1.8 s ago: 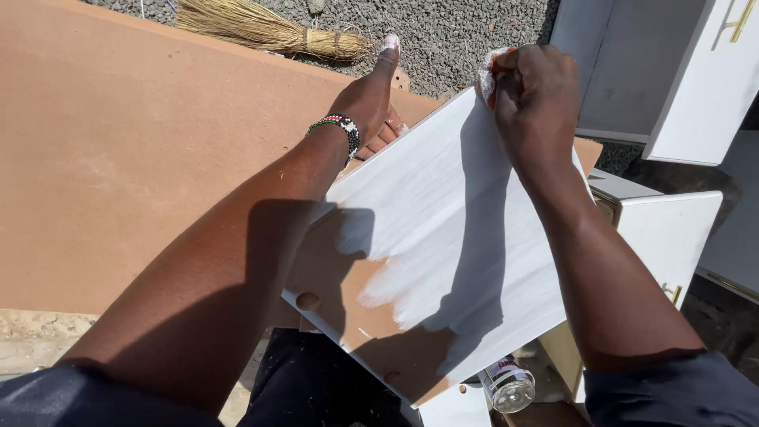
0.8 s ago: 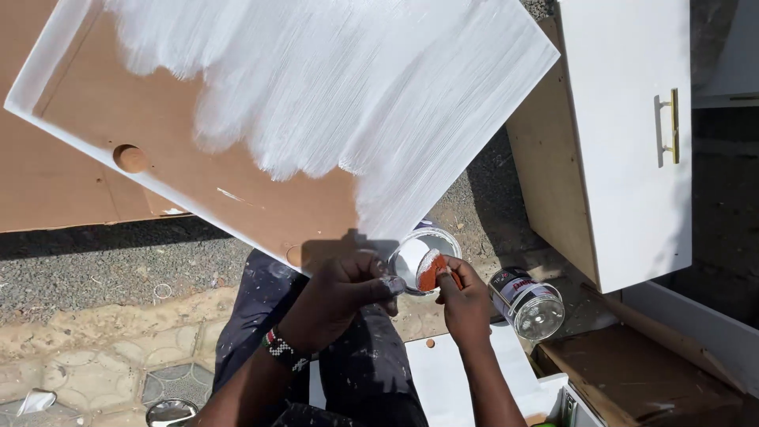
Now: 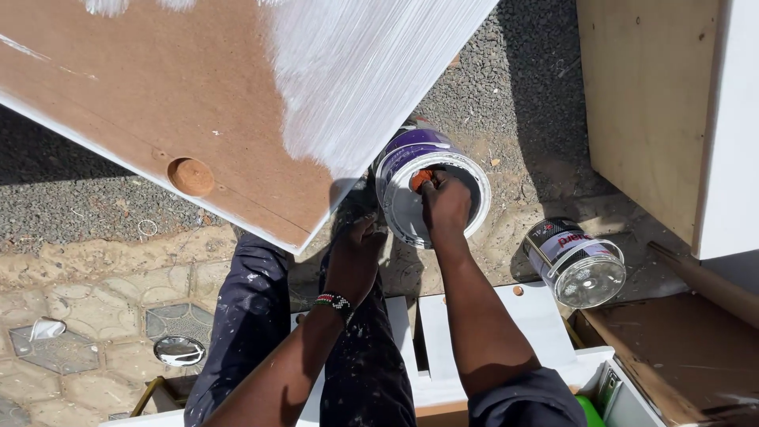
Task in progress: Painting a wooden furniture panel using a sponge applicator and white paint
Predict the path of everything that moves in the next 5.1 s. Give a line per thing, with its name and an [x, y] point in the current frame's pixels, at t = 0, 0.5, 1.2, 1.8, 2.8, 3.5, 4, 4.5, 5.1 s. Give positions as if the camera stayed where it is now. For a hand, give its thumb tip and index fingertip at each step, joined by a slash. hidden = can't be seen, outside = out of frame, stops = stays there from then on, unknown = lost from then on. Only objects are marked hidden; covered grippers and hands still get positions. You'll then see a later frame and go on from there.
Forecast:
orange sponge applicator with white paint: [422, 180] [426, 203] [329, 209] [334, 120] [327, 4] [155, 241] [108, 212] [44, 303] [427, 200]
left hand: [383, 233]/[374, 217] [373, 218]/[379, 209] [185, 189]/[180, 158] [212, 170]/[189, 167] [162, 171]/[157, 145] outside/[80, 100] outside/[124, 118] outside/[52, 120] [366, 248]/[368, 243]
right hand: [427, 184]/[434, 176] [434, 193]/[424, 194] [335, 212]/[328, 185] [341, 138]/[324, 118] [321, 52]/[307, 39] [172, 254]/[158, 236] [146, 201]/[122, 179] [77, 284]/[73, 262] [428, 206]/[440, 187]

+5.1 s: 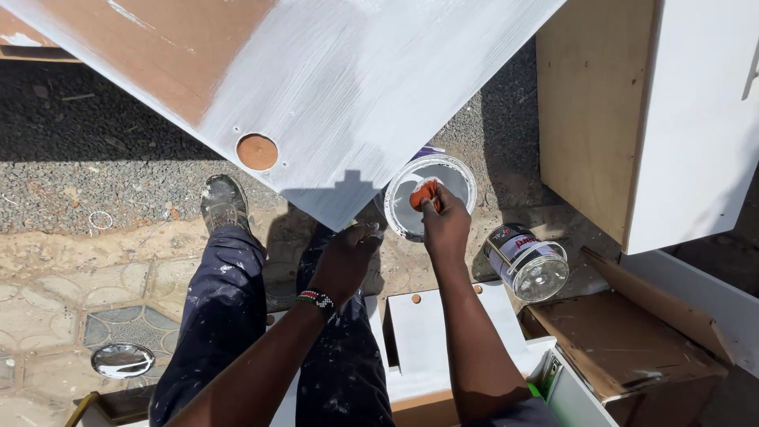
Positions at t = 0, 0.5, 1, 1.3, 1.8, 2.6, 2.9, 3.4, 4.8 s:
orange sponge applicator with white paint: [425, 196] [414, 178] [411, 193] [439, 197] [297, 33] outside outside outside outside
left hand: [373, 235]/[371, 232] [383, 222]/[373, 214] [382, 209]/[376, 196] [386, 231]/[388, 221] [58, 70]/[106, 126] outside outside outside outside
right hand: [426, 201]/[435, 184] [420, 181]/[423, 174] [421, 185]/[415, 188] [453, 183]/[436, 182] [315, 28]/[309, 21] outside [257, 15]/outside outside outside

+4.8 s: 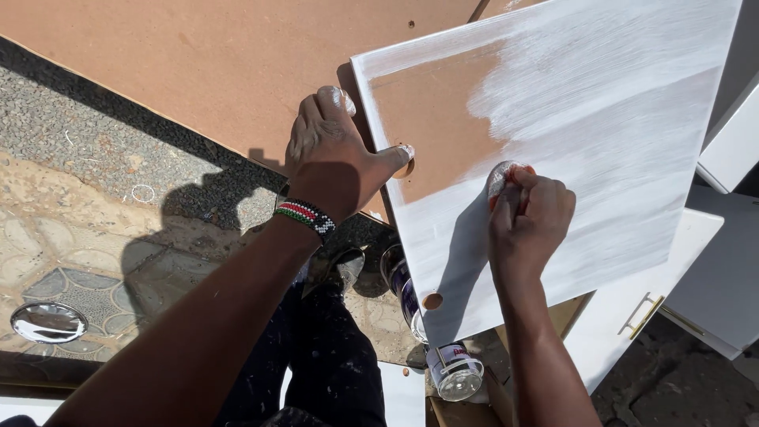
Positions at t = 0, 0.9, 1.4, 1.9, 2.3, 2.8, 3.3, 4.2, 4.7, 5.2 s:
orange sponge applicator with white paint: [504, 184] [537, 161] [558, 147] [381, 313] [443, 340] [434, 297] [418, 304] [529, 333] [448, 169] [523, 135]
left hand: [405, 151]/[337, 94] [393, 145]/[342, 106] [392, 161]/[336, 102] [344, 243]/[331, 244] [441, 401]/[427, 403] [426, 341]/[422, 311] [430, 322]/[428, 301] [504, 356]/[482, 366] [426, 48]/[406, 31] [460, 7]/outside
right hand: [514, 193]/[513, 179] [378, 332]/[381, 314] [558, 141]/[554, 143] [397, 312]/[391, 299] [449, 338]/[446, 332] [431, 298]/[435, 294] [429, 307]/[432, 311] [548, 335]/[527, 312] [482, 168]/[491, 149] [522, 144]/[527, 126]

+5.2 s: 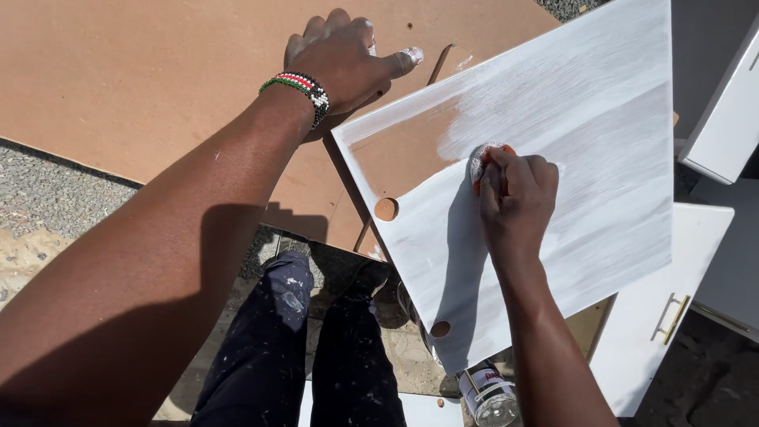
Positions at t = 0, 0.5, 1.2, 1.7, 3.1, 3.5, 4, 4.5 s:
orange sponge applicator with white paint: [486, 165] [506, 134] [300, 167] [312, 176] [462, 361] [450, 324] [441, 331] [428, 331]
left hand: [409, 66]/[363, 53] [412, 88]/[368, 71] [418, 32]/[371, 53] [423, 27]/[377, 55] [477, 426]/[465, 422] [442, 389]/[430, 364] [444, 377]/[427, 365] [432, 359]/[429, 341]
right hand: [487, 172]/[488, 156] [487, 146]/[485, 136] [335, 173]/[338, 158] [352, 181]/[348, 151] [466, 360]/[470, 352] [447, 328]/[451, 325] [447, 327]/[446, 331] [441, 327]/[445, 334]

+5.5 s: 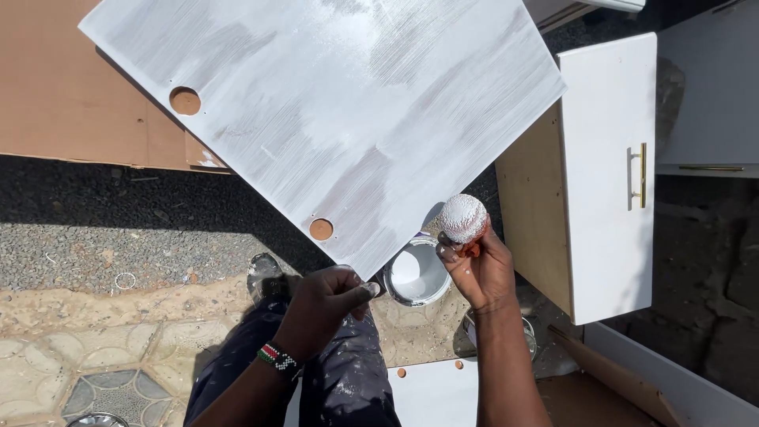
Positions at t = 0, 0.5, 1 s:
orange sponge applicator with white paint: [463, 223] [391, 230] [544, 106]
left hand: [369, 288]/[360, 300] [375, 174]/[379, 177] [357, 164]/[362, 159]
right hand: [487, 217]/[469, 210] [410, 230]/[408, 212] [553, 107]/[550, 107]

